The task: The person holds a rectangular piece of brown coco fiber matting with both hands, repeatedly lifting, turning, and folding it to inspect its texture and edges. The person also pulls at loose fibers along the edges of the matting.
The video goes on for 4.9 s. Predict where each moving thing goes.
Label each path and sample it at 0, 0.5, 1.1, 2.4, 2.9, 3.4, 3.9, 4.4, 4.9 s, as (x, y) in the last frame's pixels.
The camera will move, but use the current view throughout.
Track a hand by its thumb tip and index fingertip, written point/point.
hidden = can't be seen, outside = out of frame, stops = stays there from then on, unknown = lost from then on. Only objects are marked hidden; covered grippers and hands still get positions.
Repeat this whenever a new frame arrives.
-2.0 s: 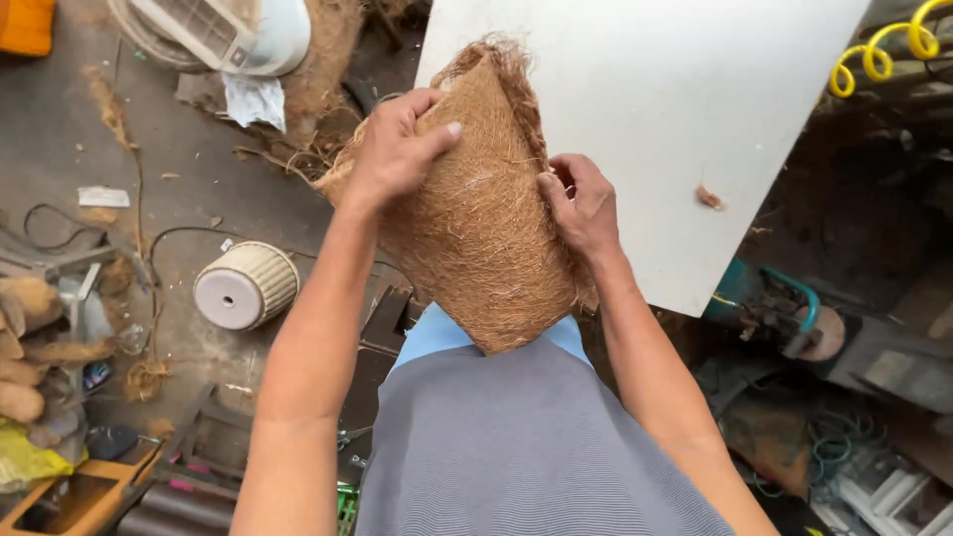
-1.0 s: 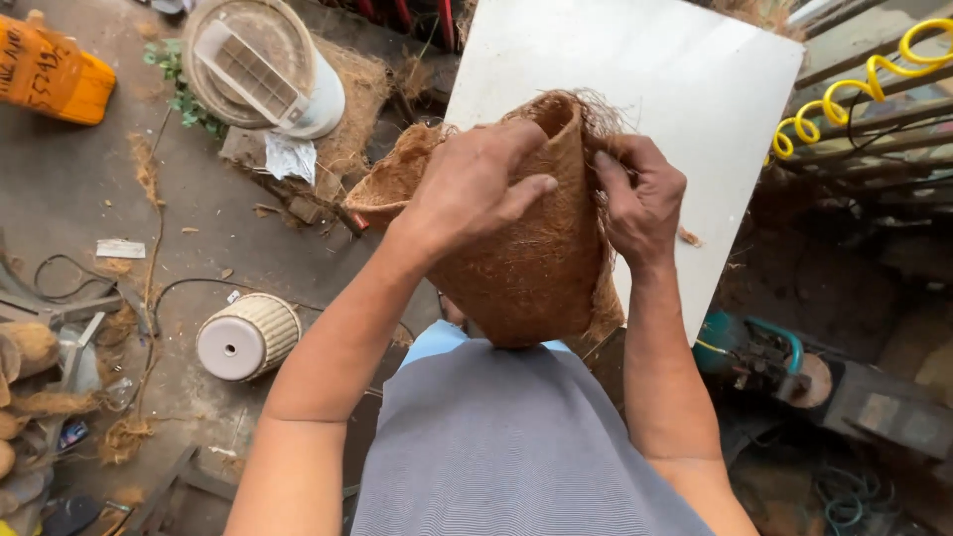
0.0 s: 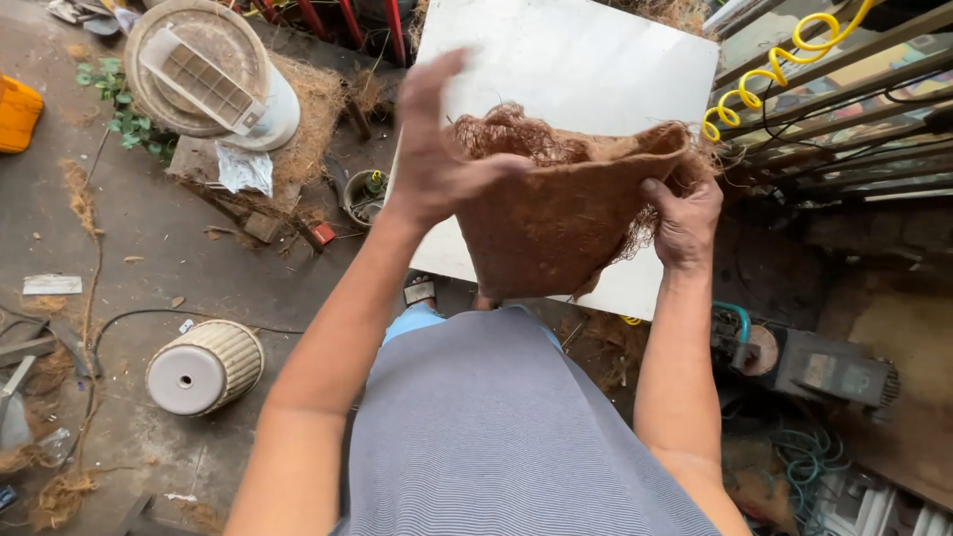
brown folded coco fiber mat: (554, 205) (588, 174) (567, 165) (586, 102) (558, 142) (549, 142) (529, 144) (520, 149) (496, 163)
left hand: (530, 173)/(464, 53) (522, 223)/(496, 148) (496, 186)/(477, 151) (490, 107)/outside (449, 112)/(426, 58) (460, 192)/(440, 134) (448, 192)/(422, 146) (443, 185)/(418, 168) (436, 192)/(378, 178)
right hand: (637, 182)/(659, 147) (685, 161)/(726, 131) (675, 129)/(721, 99) (751, 33)/outside (688, 52)/(703, 26) (663, 57)/(678, 27) (632, 62)/(659, 35) (622, 63)/(646, 40) (608, 84)/(634, 69)

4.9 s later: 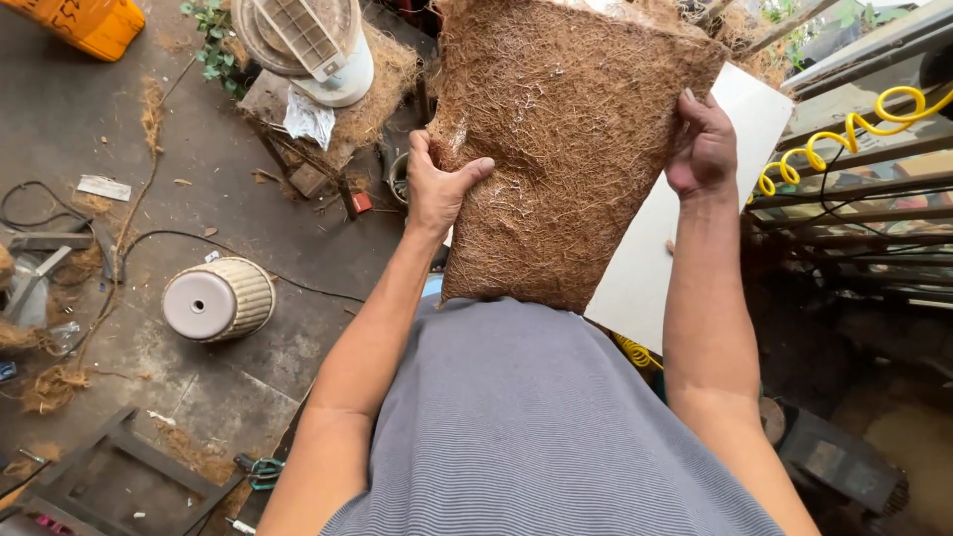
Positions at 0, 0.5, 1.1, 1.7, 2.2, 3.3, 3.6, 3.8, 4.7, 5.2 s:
brown folded coco fiber mat: (554, 149) (579, 150) (551, 162) (543, 129) (547, 136) (577, 131) (576, 139) (577, 143) (597, 174) (592, 163)
left hand: (492, 156)/(440, 134) (486, 196)/(485, 177) (495, 111)/(455, 68) (461, 97)/(447, 74) (472, 200)/(461, 166) (513, 191)/(495, 154) (531, 146)/(523, 104) (531, 145)/(529, 110) (558, 162)/(542, 134) (550, 142)/(524, 100)
right hand: (682, 98)/(710, 94) (710, 101)/(700, 81) (677, 111)/(664, 129) (646, 131)/(624, 111) (614, 179)/(618, 147) (630, 200)/(635, 175) (579, 243)/(583, 249) (639, 213)/(651, 200) (608, 155)/(602, 147) (592, 133)/(598, 128)

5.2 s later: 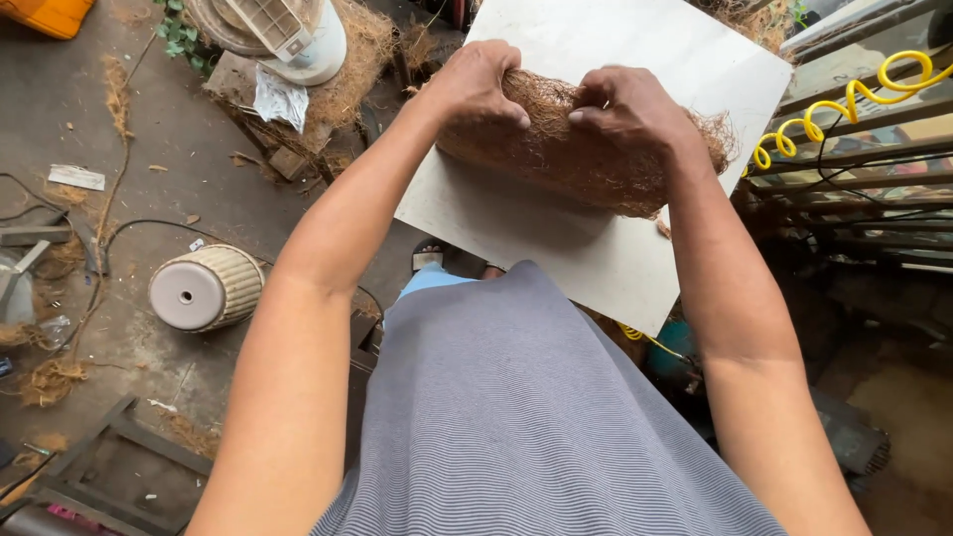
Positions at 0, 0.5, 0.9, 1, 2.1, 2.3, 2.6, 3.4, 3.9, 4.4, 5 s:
brown folded coco fiber mat: (573, 149) (572, 139) (573, 131) (573, 133) (607, 168) (613, 176) (611, 213) (629, 170) (576, 92) (515, 140) (471, 123)
left hand: (529, 126)/(499, 82) (525, 112)/(506, 84) (524, 95)/(503, 70) (525, 98)/(514, 74) (604, 196)/(625, 129) (615, 193)/(624, 117) (590, 249)/(593, 177) (524, 153)/(495, 125) (619, 92)/(588, 27) (529, 140)/(494, 141) (471, 130)/(477, 121)
right hand: (572, 117)/(578, 111) (605, 137)/(620, 95) (620, 119)/(631, 116) (622, 121)/(627, 124) (632, 189)/(627, 207) (660, 196)/(647, 209) (671, 274)/(678, 246) (690, 209)/(717, 181) (673, 59)/(687, 26) (583, 88)/(583, 95) (527, 163)/(549, 103)

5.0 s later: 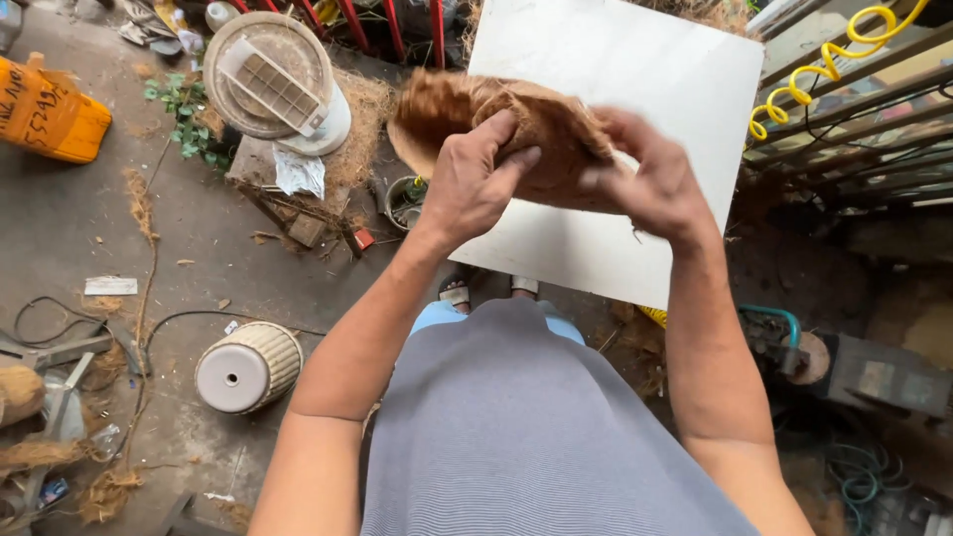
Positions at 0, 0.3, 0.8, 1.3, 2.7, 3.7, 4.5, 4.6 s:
brown folded coco fiber mat: (529, 146) (537, 190) (566, 191) (522, 221) (540, 166) (585, 154) (560, 175) (569, 173)
left hand: (535, 150)/(537, 143) (501, 145)/(465, 154) (502, 172)/(490, 168) (484, 181)/(483, 150) (524, 168)/(492, 146) (518, 95)/(510, 42) (423, 107)/(437, 90) (410, 121)/(407, 107)
right hand: (583, 170)/(590, 116) (601, 180)/(598, 184) (644, 156)/(649, 174) (608, 228)/(600, 221) (550, 255)/(552, 228) (630, 54)/(632, 0) (634, 206)/(642, 175) (647, 206)/(656, 178)

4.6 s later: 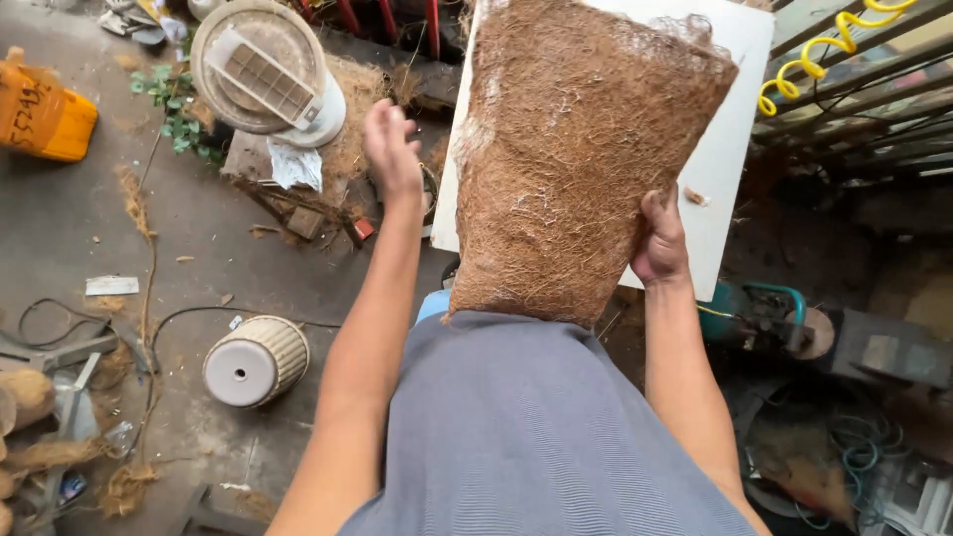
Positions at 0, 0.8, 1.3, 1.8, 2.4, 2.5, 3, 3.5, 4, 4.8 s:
brown folded coco fiber mat: (573, 161) (562, 148) (516, 164) (488, 166) (459, 151) (467, 148) (472, 116) (523, 139) (513, 193) (511, 191)
left hand: (408, 113)/(405, 97) (488, 201)/(458, 154) (460, 155)/(399, 126) (429, 161)/(393, 125) (394, 164)/(402, 158) (402, 171)/(409, 155) (409, 159)/(411, 143) (398, 200)/(401, 189) (435, 224)/(434, 226) (478, 232)/(460, 251)
right hand: (655, 194)/(664, 163) (628, 166)/(643, 135) (582, 171)/(620, 132) (562, 167)/(564, 114) (581, 186)/(572, 118) (596, 181)/(578, 111) (575, 179)/(602, 137) (608, 216)/(639, 164) (588, 248)/(613, 220) (581, 253)/(615, 226)

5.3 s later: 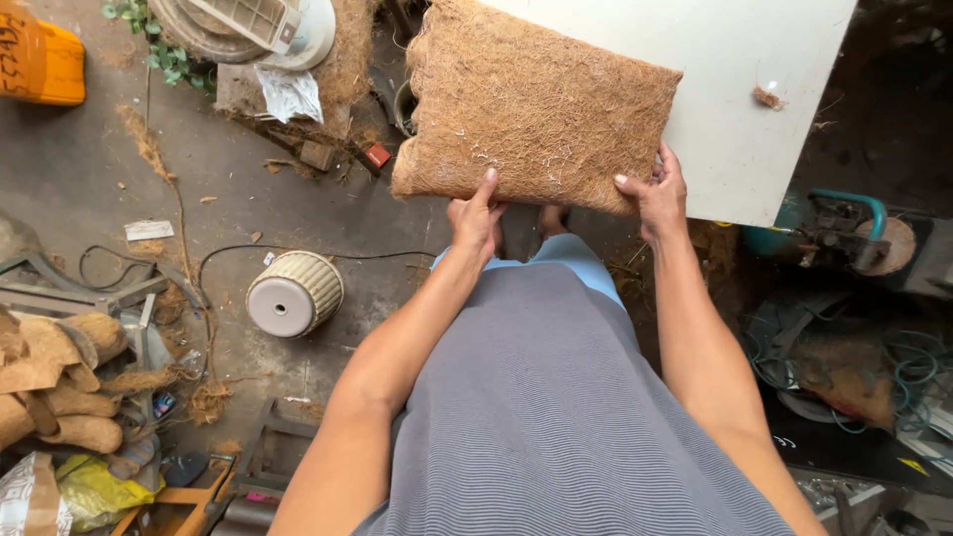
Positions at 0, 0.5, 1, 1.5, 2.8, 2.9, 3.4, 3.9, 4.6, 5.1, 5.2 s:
brown folded coco fiber mat: (536, 112) (565, 74) (570, 72) (574, 40) (572, 14) (572, 20) (567, 13) (562, 39) (572, 28) (565, 29) (565, 29)
left hand: (496, 163)/(477, 176) (506, 50)/(486, 42) (517, 113)/(481, 111) (520, 103)/(500, 100) (538, 36)/(504, 23) (534, 31)/(482, 13) (535, 31)/(485, 15) (502, 5)/(459, 4) outside/(452, 1) (499, 64)/(457, 59) (510, 95)/(477, 97)
right hand: (620, 180)/(664, 142) (643, 188)/(641, 186) (633, 99)/(634, 98) (640, 68)/(639, 66) (626, 58)/(629, 42) (625, 63)/(629, 46) (637, 10)/outside outside outside (666, 8)/(676, 2) (669, 41)/(667, 43)

